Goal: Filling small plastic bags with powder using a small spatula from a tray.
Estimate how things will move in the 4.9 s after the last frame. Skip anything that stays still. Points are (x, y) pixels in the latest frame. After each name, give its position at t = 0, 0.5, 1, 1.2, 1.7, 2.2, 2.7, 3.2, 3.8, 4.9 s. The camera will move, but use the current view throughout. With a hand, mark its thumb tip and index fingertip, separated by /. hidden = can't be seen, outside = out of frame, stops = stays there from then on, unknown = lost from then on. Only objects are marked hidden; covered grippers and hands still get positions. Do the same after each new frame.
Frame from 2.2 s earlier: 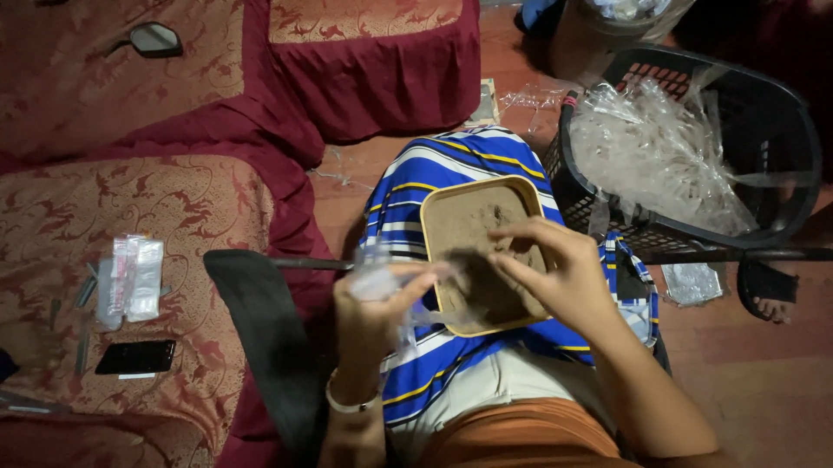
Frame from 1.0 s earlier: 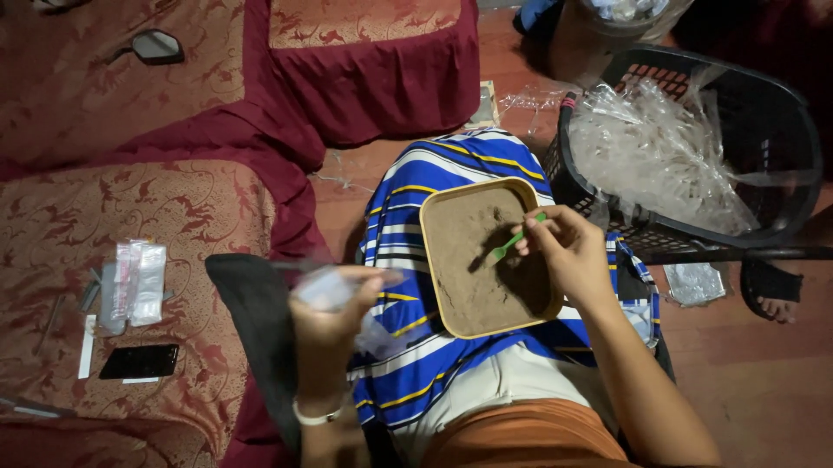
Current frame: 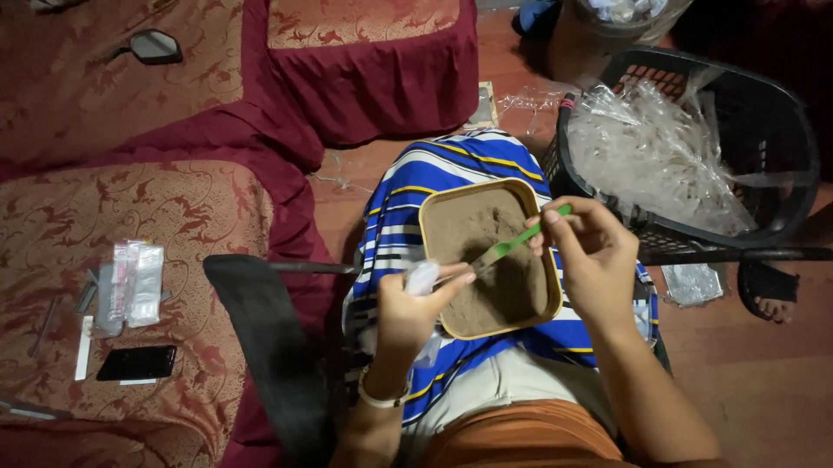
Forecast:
small green spatula: (521, 239) (499, 245) hidden hidden hidden hidden hidden (485, 264) hidden hidden
bundle of empty clear plastic bags: (420, 279) (411, 274) (387, 274) (410, 288) (453, 342) (442, 300) (441, 287) (443, 297) (455, 293) (348, 307)
small clear plastic bag: (449, 286) (449, 289) (442, 296) (448, 304) (517, 297) (494, 277) (478, 291) (537, 258) hidden hidden
left hand: (479, 278)/(467, 265) (471, 270)/(460, 264) (461, 277)/(449, 272) (480, 307)/(460, 277) (493, 381)/(499, 367) (491, 318)/(479, 309) (475, 291)/(456, 307) (493, 299)/(481, 285) (506, 329)/(494, 286) (398, 303)/(418, 305)
right hand: (545, 213)/(542, 204) (553, 245)/(535, 248) (465, 286)/(465, 239) (458, 287)/(441, 279) (563, 208)/(536, 210) (508, 262)/(488, 250) (475, 285)/(492, 285) (591, 197)/(592, 213) (468, 325)/(475, 287) (476, 282)/(472, 260)

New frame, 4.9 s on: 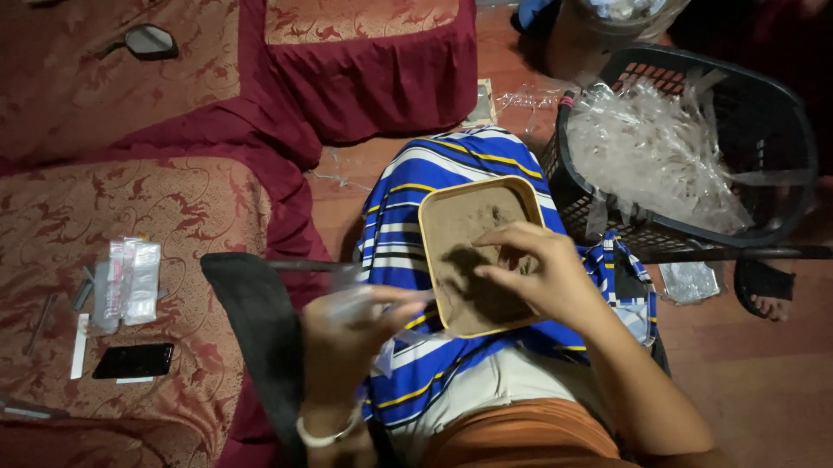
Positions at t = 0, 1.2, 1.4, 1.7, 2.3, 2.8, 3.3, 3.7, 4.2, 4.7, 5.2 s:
small green spatula: hidden (531, 232) (510, 239) (488, 237) hidden hidden hidden hidden hidden hidden hidden
bundle of empty clear plastic bags: (350, 303) (418, 269) (423, 270) (412, 268) (388, 278) (451, 346) (436, 292) (438, 270) (443, 277) (443, 277) (449, 282)
small clear plastic bag: (406, 325) (452, 288) (454, 288) (445, 286) (443, 296) (514, 291) (488, 270) (478, 273) (474, 268) (563, 226) hidden
left hand: (400, 299)/(420, 301) (471, 277)/(456, 262) (478, 277)/(462, 261) (459, 265)/(445, 257) (467, 283)/(428, 276) (482, 383)/(493, 375) (485, 310)/(465, 310) (472, 263)/(477, 287) (502, 284)/(476, 276) (477, 291)/(468, 292) (487, 306)/(478, 313)
right hand: (478, 278)/(474, 256) (560, 201)/(550, 193) (530, 213)/(522, 205) (530, 242)/(516, 239) (452, 289)/(442, 248) (557, 207)/(531, 219) (512, 237)/(493, 237) (485, 275)/(493, 273) (480, 267)/(479, 264) (645, 180)/(655, 198) (471, 298)/(475, 292)

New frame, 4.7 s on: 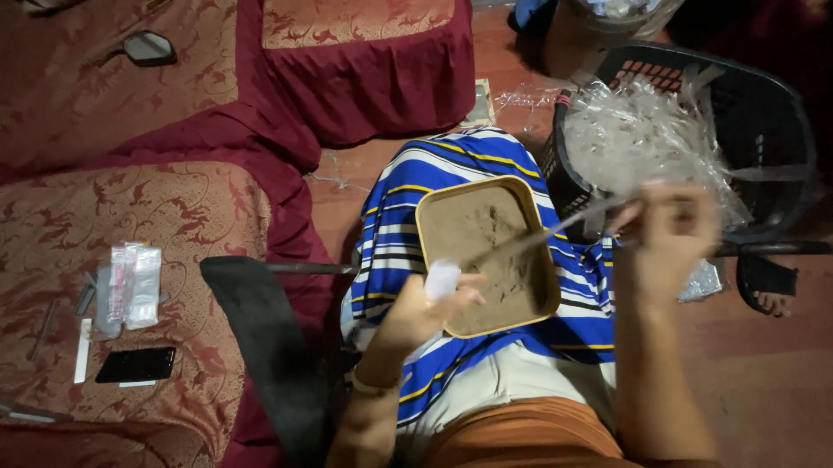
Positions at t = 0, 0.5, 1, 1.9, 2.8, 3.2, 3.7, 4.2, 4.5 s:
small green spatula: hidden hidden hidden (495, 251) (488, 236) (483, 247) (477, 262) stops
bundle of empty clear plastic bags: (441, 279) (447, 284) (416, 277) (409, 273) (401, 270) (398, 275) (447, 337) (437, 296) (440, 284)
small clear plastic bag: hidden hidden (463, 304) (440, 292) (436, 291) (446, 289) (496, 292) (493, 298) (474, 286)
left hand: (475, 292)/(466, 294) (485, 308)/(476, 315) (466, 283)/(461, 283) (458, 274)/(448, 266) (457, 268)/(449, 264) (463, 286)/(445, 273) (480, 369)/(488, 358) (491, 322)/(477, 293) (471, 290)/(475, 290)
right hand: (640, 180)/(651, 197) (468, 300)/(472, 294) (473, 301)/(476, 296) (514, 227)/(504, 219) (521, 227)/(506, 221) (458, 292)/(452, 252) (523, 227)/(503, 230) (518, 257)/(500, 265) (472, 311)/(479, 288)

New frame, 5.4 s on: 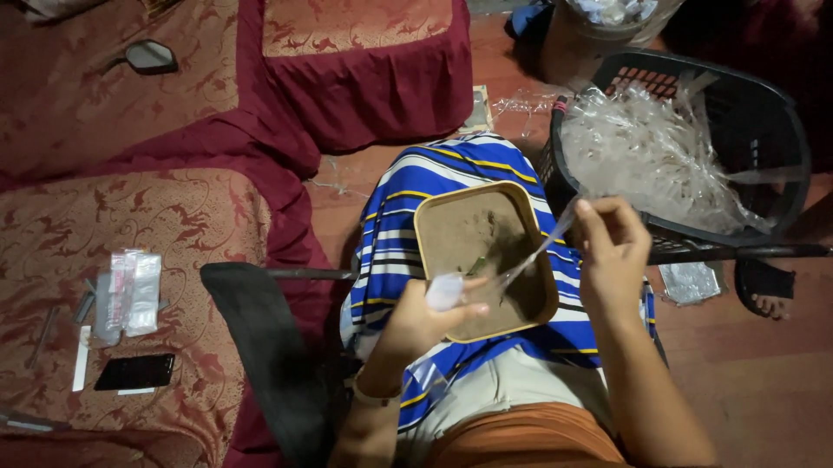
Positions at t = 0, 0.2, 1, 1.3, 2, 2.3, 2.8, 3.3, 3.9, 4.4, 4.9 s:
small green spatula: (476, 264) (476, 264) (476, 264) (476, 264) (476, 264) (476, 264) (483, 259) (515, 241) (491, 261) (485, 246) hidden
bundle of empty clear plastic bags: (444, 291) (448, 292) (465, 310) (462, 290) (402, 266) (419, 284) (390, 273) (420, 272) (428, 270) (387, 264) (406, 275)
small clear plastic bag: (536, 252) (623, 193) hidden hidden hidden hidden hidden hidden hidden hidden hidden
small clear plastic bag: hidden hidden hidden hidden (463, 341) (457, 288) (416, 304) (441, 290) (447, 288) (425, 295) (446, 293)
left hand: (488, 315)/(479, 286) (492, 318)/(468, 246) (508, 338)/(505, 336) (492, 301)/(481, 322) (450, 258)/(458, 285) (460, 292)/(448, 286) (450, 274)/(415, 284) (464, 287)/(447, 276) (481, 279)/(457, 280) (439, 273)/(430, 268) (471, 315)/(458, 281)
right hand: (583, 199)/(583, 213) (686, 185)/(704, 191) (471, 324)/(463, 309) (471, 295)/(468, 274) (479, 331)/(481, 330) (473, 290)/(476, 284) (493, 245)/(488, 235) (541, 214)/(536, 194) (517, 243)/(501, 240) (514, 233)/(509, 226) (455, 288)/(441, 278)

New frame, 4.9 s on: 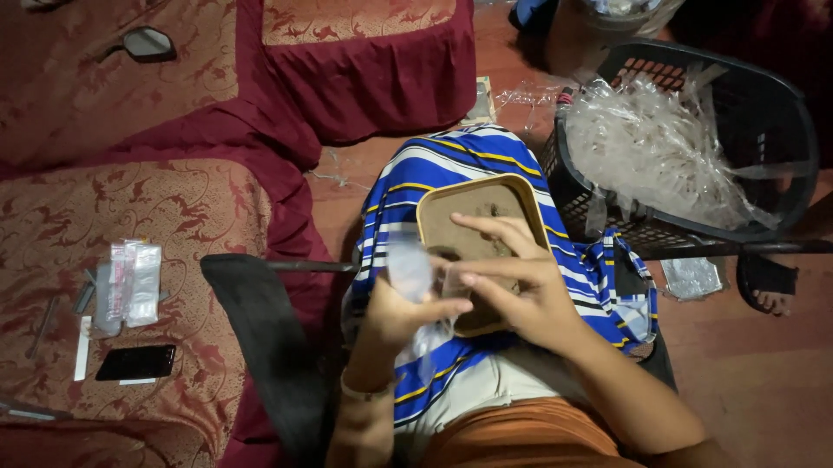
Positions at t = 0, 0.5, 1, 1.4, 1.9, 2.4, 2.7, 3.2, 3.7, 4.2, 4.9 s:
small green spatula: hidden hidden hidden hidden hidden (488, 263) (488, 263) (488, 263) (488, 263) (497, 255) (506, 243)
bundle of empty clear plastic bags: (409, 268) (457, 326) (427, 278) (420, 282) (435, 280) (429, 282) (430, 266) (402, 262) (398, 267) (405, 261) (431, 269)
small clear plastic bag: (449, 286) (509, 275) (476, 267) (454, 289) (467, 299) (539, 246) (657, 164) hidden hidden hidden hidden
small clear plastic bag: hidden hidden hidden hidden hidden hidden hidden (457, 301) (420, 302) (423, 295) (451, 279)
left hand: (474, 309)/(461, 274) (498, 367)/(480, 362) (474, 299)/(461, 298) (466, 297)/(463, 287) (460, 308)/(435, 298) (471, 306)/(429, 293) (451, 282)/(475, 302) (445, 265)/(453, 266) (441, 270)/(417, 299) (451, 271)/(432, 268) (477, 278)/(460, 264)
right hand: (459, 282)/(445, 271) (547, 193)/(525, 194) (501, 242)/(479, 241) (457, 307)/(463, 285) (457, 294)/(478, 286) (582, 200)/(582, 211) (654, 199)/(686, 185) (480, 295)/(487, 288) (489, 271)/(491, 243) (495, 248)/(494, 236) (518, 227)/(515, 205)

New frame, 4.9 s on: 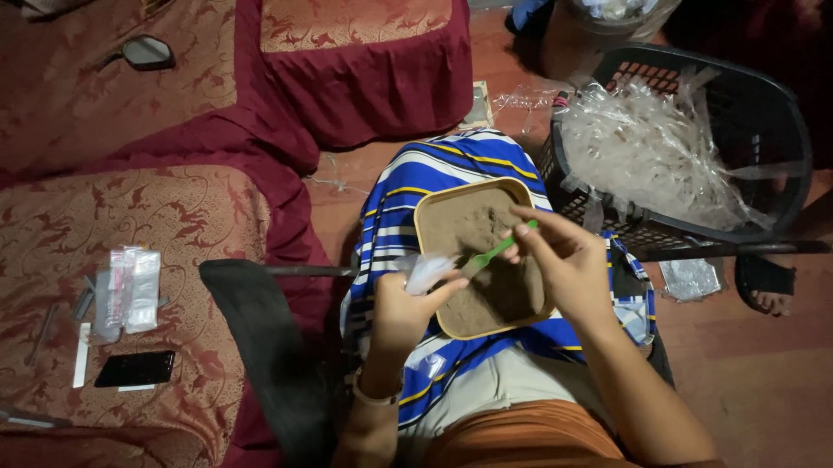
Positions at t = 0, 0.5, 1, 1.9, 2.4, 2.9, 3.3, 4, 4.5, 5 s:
small green spatula: (500, 247) (491, 243) (486, 251) (477, 267) stops
bundle of empty clear plastic bags: (427, 273) (396, 269) (420, 283) (408, 289) (445, 298) (448, 287) (426, 278) (458, 297) (444, 271) (434, 274)
small clear plastic bag: (446, 283) (434, 286) (460, 286) (489, 297) (482, 306) (479, 299) (514, 246) (507, 283) hidden hidden
left hand: (472, 281)/(456, 268) (451, 263)/(417, 279) (468, 312)/(419, 294) (460, 318)/(454, 296) (482, 318)/(476, 315) (486, 316)/(457, 310) (481, 292)/(457, 285) (507, 319)/(506, 273) (465, 287)/(462, 320) (484, 297)/(469, 296)
right hand: (511, 231)/(508, 209) (510, 240)/(499, 230) (470, 276)/(455, 266) (521, 255)/(504, 264) (475, 344)/(475, 304) (469, 299)/(494, 296) (550, 230)/(547, 233) (520, 264)/(536, 273) (707, 162)/(741, 162) (472, 286)/(477, 286)

